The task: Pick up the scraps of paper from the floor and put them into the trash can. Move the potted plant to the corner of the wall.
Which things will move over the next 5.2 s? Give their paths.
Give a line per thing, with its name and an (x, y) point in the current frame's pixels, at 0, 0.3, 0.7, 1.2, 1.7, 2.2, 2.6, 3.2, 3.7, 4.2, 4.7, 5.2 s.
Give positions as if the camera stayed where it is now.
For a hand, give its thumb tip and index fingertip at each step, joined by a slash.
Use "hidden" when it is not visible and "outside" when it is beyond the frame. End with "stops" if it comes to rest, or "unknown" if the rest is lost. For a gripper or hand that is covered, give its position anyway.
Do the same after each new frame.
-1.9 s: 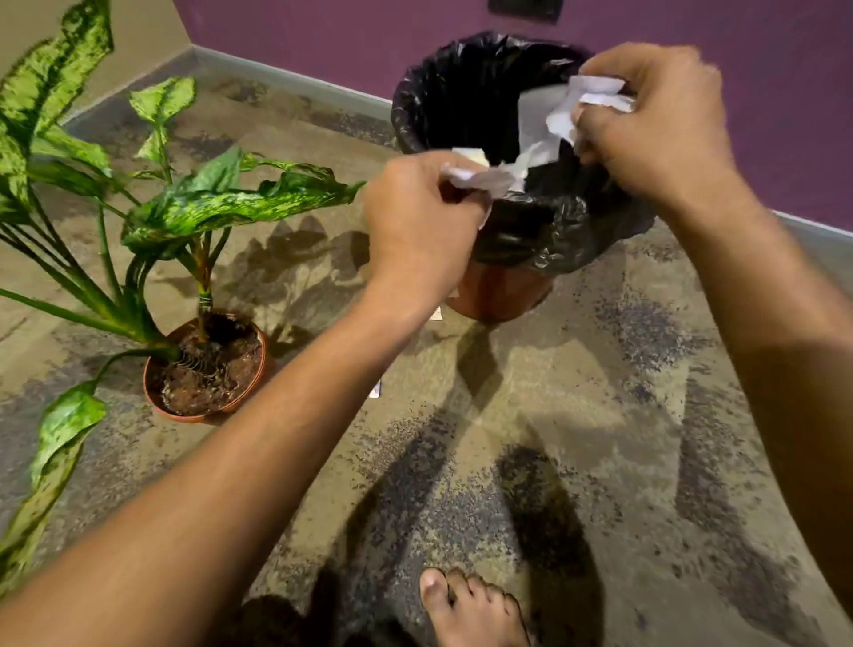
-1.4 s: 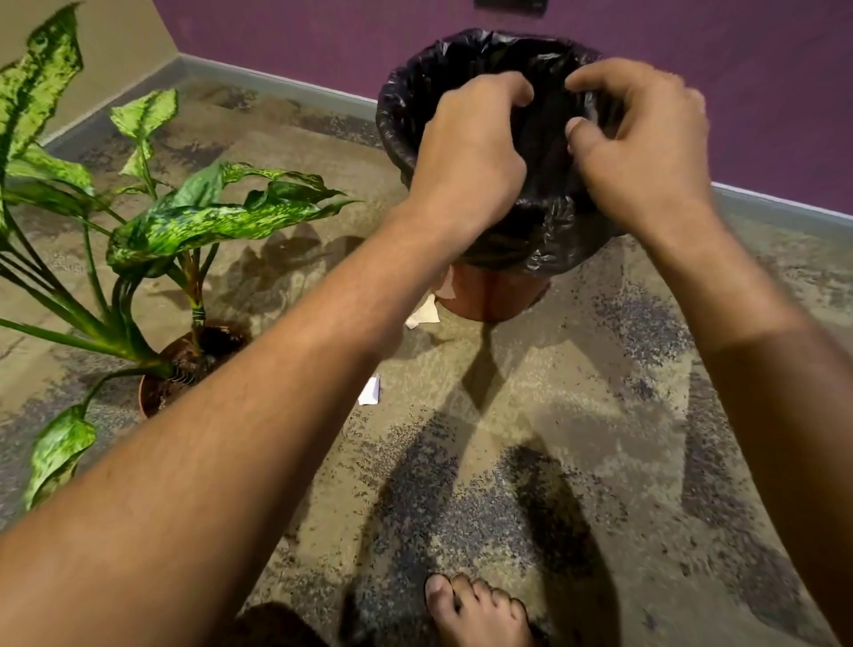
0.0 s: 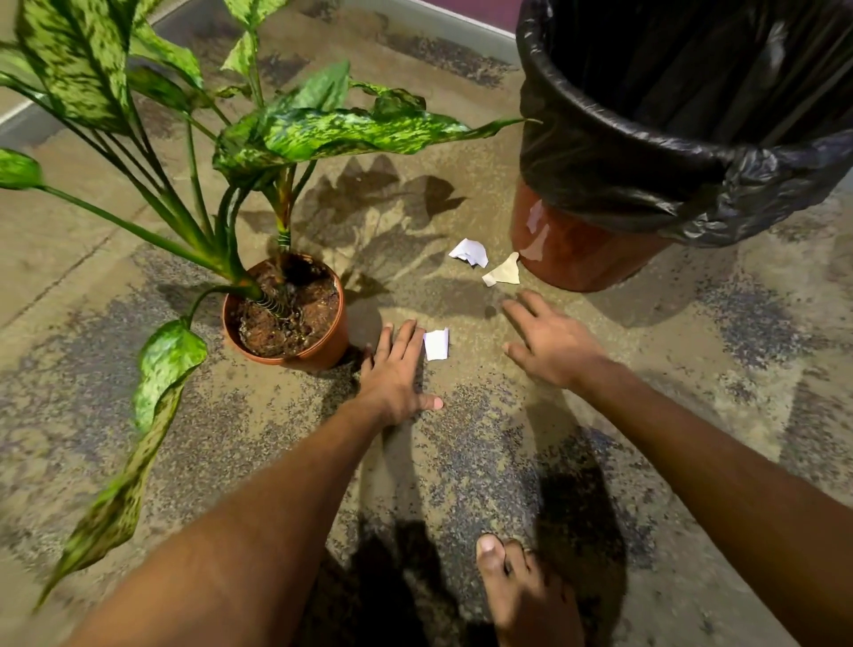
jagged white paper scrap: (468, 252) (468, 252) (464, 250) (474, 306) (479, 304) (486, 298) (483, 308) (621, 35) hidden hidden hidden hidden
cream paper scrap: (503, 271) (503, 271) (500, 251) (501, 289) (503, 328) (523, 342) (534, 312) (722, 61) hidden hidden hidden hidden
rectangular white paper scrap: (436, 344) (436, 344) (436, 344) (445, 351) (451, 337) (488, 329) (485, 327) (594, 13) hidden hidden hidden hidden
left hand: (441, 404)/(417, 322) (442, 403)/(418, 322) (440, 404)/(418, 322) (423, 362)/(436, 321) (439, 331)/(440, 334) (476, 317)/(476, 322) (462, 312)/(459, 314) (585, 40)/(591, 34) (642, 34)/outside (545, 236)/(568, 194) (403, 341)/(405, 355) (319, 373)/(301, 330)
right hand: (501, 339)/(504, 289) (489, 307)/(485, 260) (475, 276)/(448, 258) (479, 316)/(470, 310) (503, 340)/(495, 342) (535, 343)/(521, 325) (549, 305)/(528, 309) (788, 48)/(741, 51) (790, 80)/(763, 20) (600, 207)/(569, 167) (407, 288)/(411, 258) (319, 294)/(345, 277)

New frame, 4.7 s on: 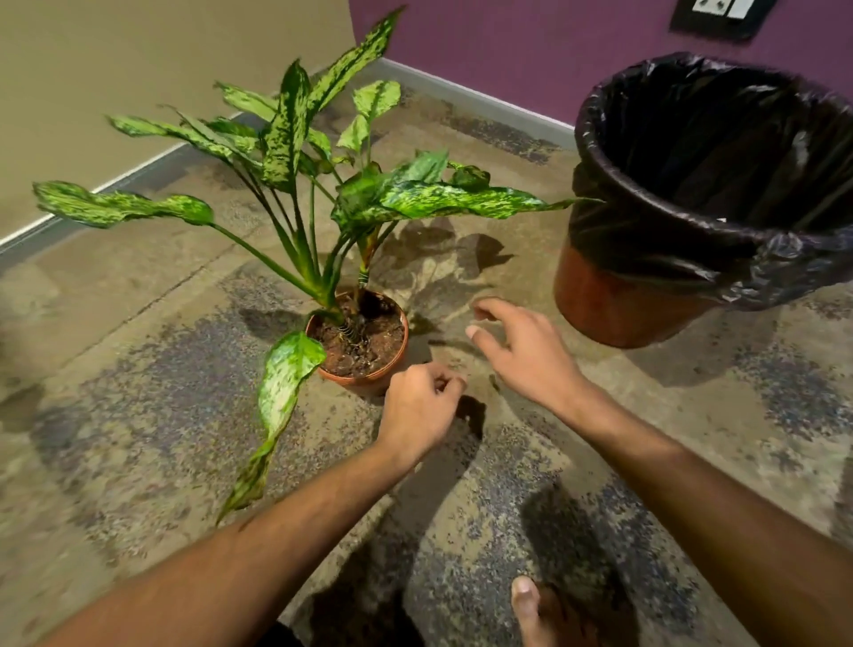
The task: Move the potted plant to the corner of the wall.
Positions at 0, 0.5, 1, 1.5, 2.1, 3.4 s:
left hand: (459, 374)/(460, 387) (385, 394)/(372, 356) (377, 412)/(356, 367) (362, 414)/(313, 335) (368, 416)/(337, 343) unknown
right hand: (469, 327)/(473, 302) (390, 327)/(409, 314) (385, 340)/(402, 331) (361, 385)/(396, 343) (377, 408)/(382, 329) unknown

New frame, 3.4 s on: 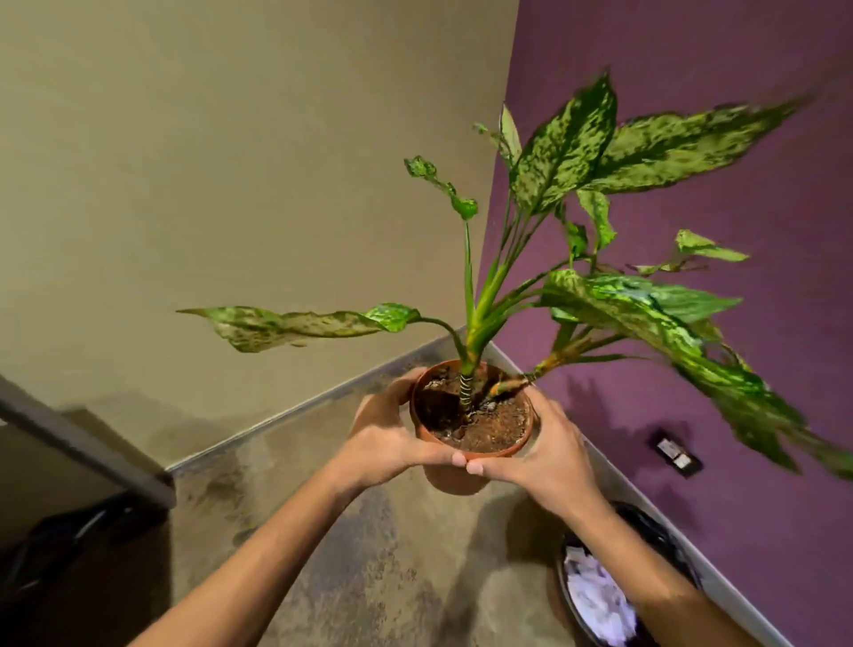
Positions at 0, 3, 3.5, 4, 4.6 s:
potted plant with variegated leaves: (480, 350) hidden (459, 352) (465, 336) (465, 336)

